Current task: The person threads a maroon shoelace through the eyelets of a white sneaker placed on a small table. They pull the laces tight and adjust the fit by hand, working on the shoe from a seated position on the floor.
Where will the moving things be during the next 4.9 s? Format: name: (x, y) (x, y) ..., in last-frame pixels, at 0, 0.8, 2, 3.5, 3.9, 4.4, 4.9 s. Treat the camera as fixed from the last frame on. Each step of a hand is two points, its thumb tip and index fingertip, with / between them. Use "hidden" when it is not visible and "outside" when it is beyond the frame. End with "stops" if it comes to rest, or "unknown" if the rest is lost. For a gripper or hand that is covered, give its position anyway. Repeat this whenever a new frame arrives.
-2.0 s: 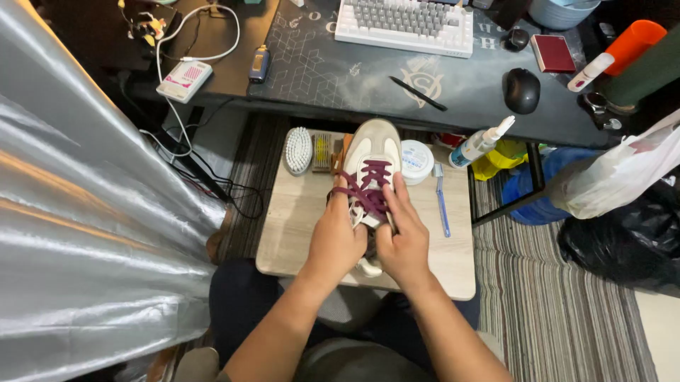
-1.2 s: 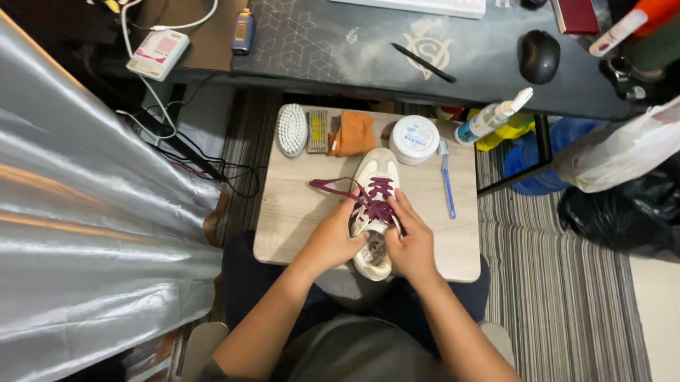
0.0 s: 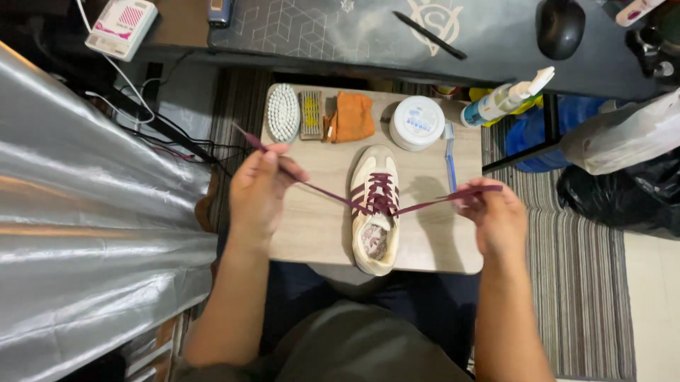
white sneaker with maroon stripes: (375, 210) (375, 210) (409, 213) (395, 235) (392, 235) (401, 212) (385, 244)
maroon shoelace: (379, 198) (379, 197) (411, 224) (413, 230) (409, 229) (410, 216) (392, 241)
left hand: (271, 155)/(284, 147) (226, 168)/(225, 157) (416, 189)/(399, 139) (361, 204)/(362, 156) (350, 188)/(352, 159) (330, 198)/(361, 162) (391, 257)/(388, 185)
right hand: (489, 182)/(478, 185) (503, 215)/(500, 209) (428, 250)/(434, 224) (423, 250)/(411, 249) (422, 249)/(409, 249) (459, 222)/(439, 210) (408, 210)/(404, 198)

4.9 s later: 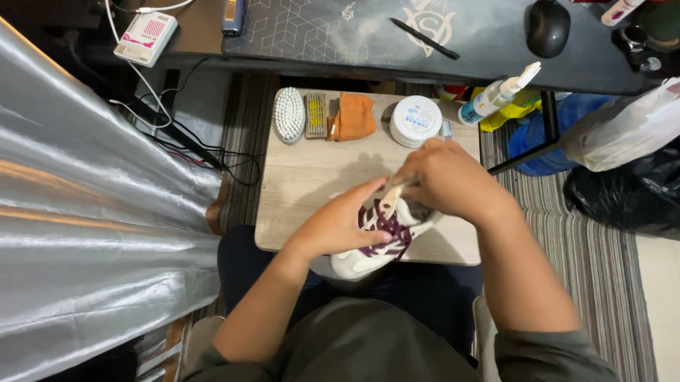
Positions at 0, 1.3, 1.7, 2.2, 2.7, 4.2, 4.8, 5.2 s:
white sneaker with maroon stripes: (382, 231) (377, 215) stops
maroon shoelace: (389, 228) (381, 215) (380, 215) (376, 213) (380, 212) (378, 215) stops
left hand: (388, 242)/(384, 176) (358, 196)/(361, 187) (364, 170)/(370, 157) (341, 132)/(347, 125) (336, 118)/(341, 101) (371, 186)/(365, 184) (378, 205)/(377, 206) (378, 202)/(377, 201)
right hand: (404, 199)/(401, 187) (404, 218)/(405, 212) (423, 204)/(421, 206) (508, 176)/(490, 184) (415, 203)/(410, 193) (405, 202)/(397, 200) (388, 203)/(386, 196) (385, 202)/(386, 199)

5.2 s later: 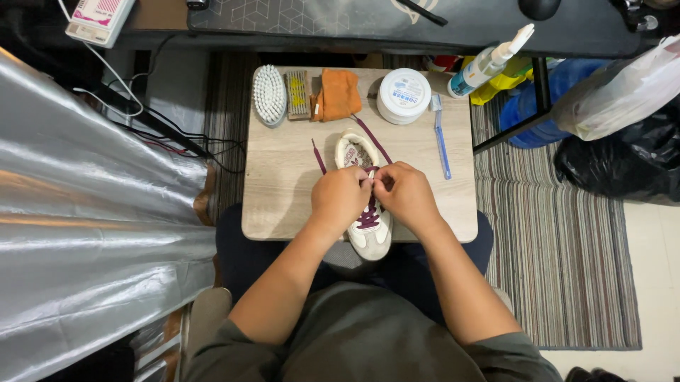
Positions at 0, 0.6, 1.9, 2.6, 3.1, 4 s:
right hand: (375, 183)/(376, 179) (377, 183)/(378, 172) (378, 182)/(380, 184) (387, 175)/(394, 177) (385, 184)/(384, 180) (445, 184)/(446, 182)

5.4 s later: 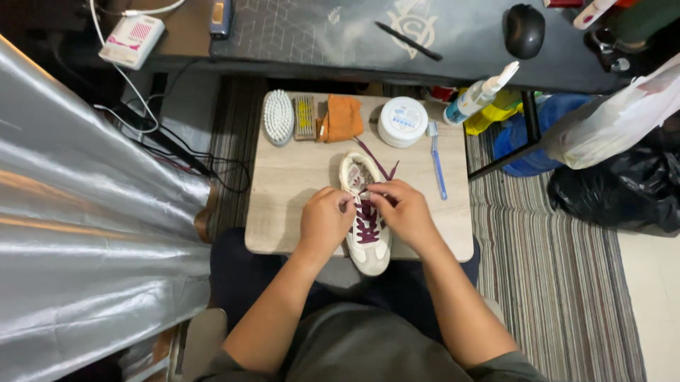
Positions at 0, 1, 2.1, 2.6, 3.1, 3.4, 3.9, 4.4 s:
maroon shoelace: (367, 215) (371, 206) (363, 206) (362, 205) (359, 207) (358, 204) (365, 201) (359, 199)
left hand: (352, 202)/(352, 198) (347, 204)/(348, 196) (347, 203)/(348, 199) (344, 202)/(345, 201) (347, 199)/(345, 205) (336, 206)/(336, 209) (348, 198)/(347, 203) (300, 198)/(301, 207)
right hand: (370, 197)/(367, 187) (355, 201)/(359, 197) stops

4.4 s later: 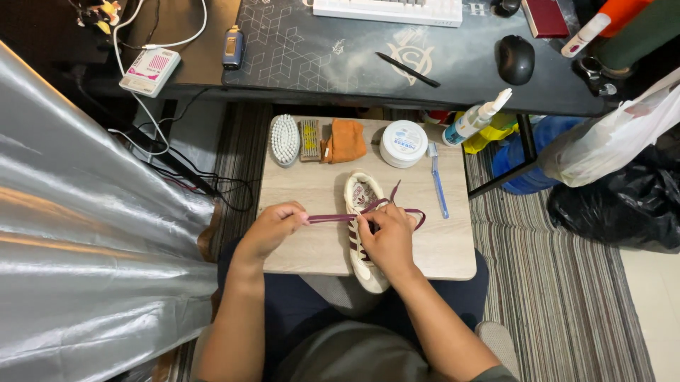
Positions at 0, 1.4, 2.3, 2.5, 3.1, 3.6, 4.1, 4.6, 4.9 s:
maroon shoelace: (361, 219) (359, 224) (369, 231) (368, 236) (371, 234) (375, 237) (379, 235) (373, 239) (370, 238)
left hand: (304, 218)/(305, 227) (290, 236)/(293, 235) (318, 214)/(326, 204) (354, 218)/(360, 205) (356, 216)/(362, 204) (375, 226)/(375, 221) (376, 224)/(372, 225) (371, 225)/(369, 226) (369, 226)/(369, 221)
right hand: (358, 219)/(363, 221) (359, 221)/(363, 222) (380, 224)/(376, 217) (369, 230)/(366, 222) (386, 221)/(386, 215) (388, 221)/(390, 215) (379, 238)/(387, 226) (371, 238)/(386, 223) (371, 236)/(385, 217)

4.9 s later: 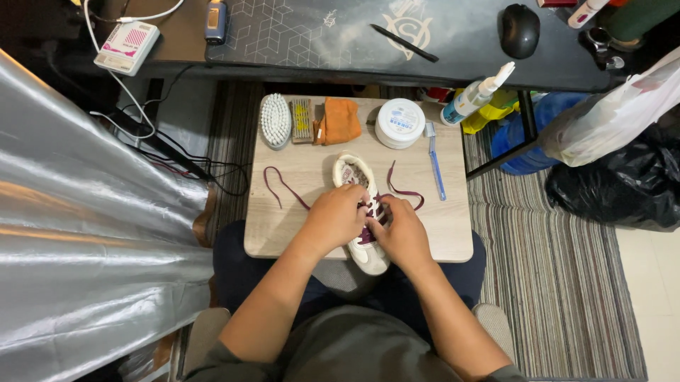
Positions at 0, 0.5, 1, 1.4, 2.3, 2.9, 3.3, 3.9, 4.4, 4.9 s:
left hand: (365, 210)/(365, 205) (358, 224)/(365, 221) (357, 202)/(357, 200) (368, 212)/(367, 207) (364, 208)/(362, 205) (364, 207)/(356, 210) (354, 198)/(352, 201) (357, 199)/(355, 194) (360, 200)/(367, 197) (362, 203)/(356, 194)
right hand: (368, 220)/(382, 201) (391, 197)/(396, 173) (365, 191)/(382, 163) (391, 195)/(391, 173) (385, 201)/(391, 182) (363, 234)/(381, 205) stops

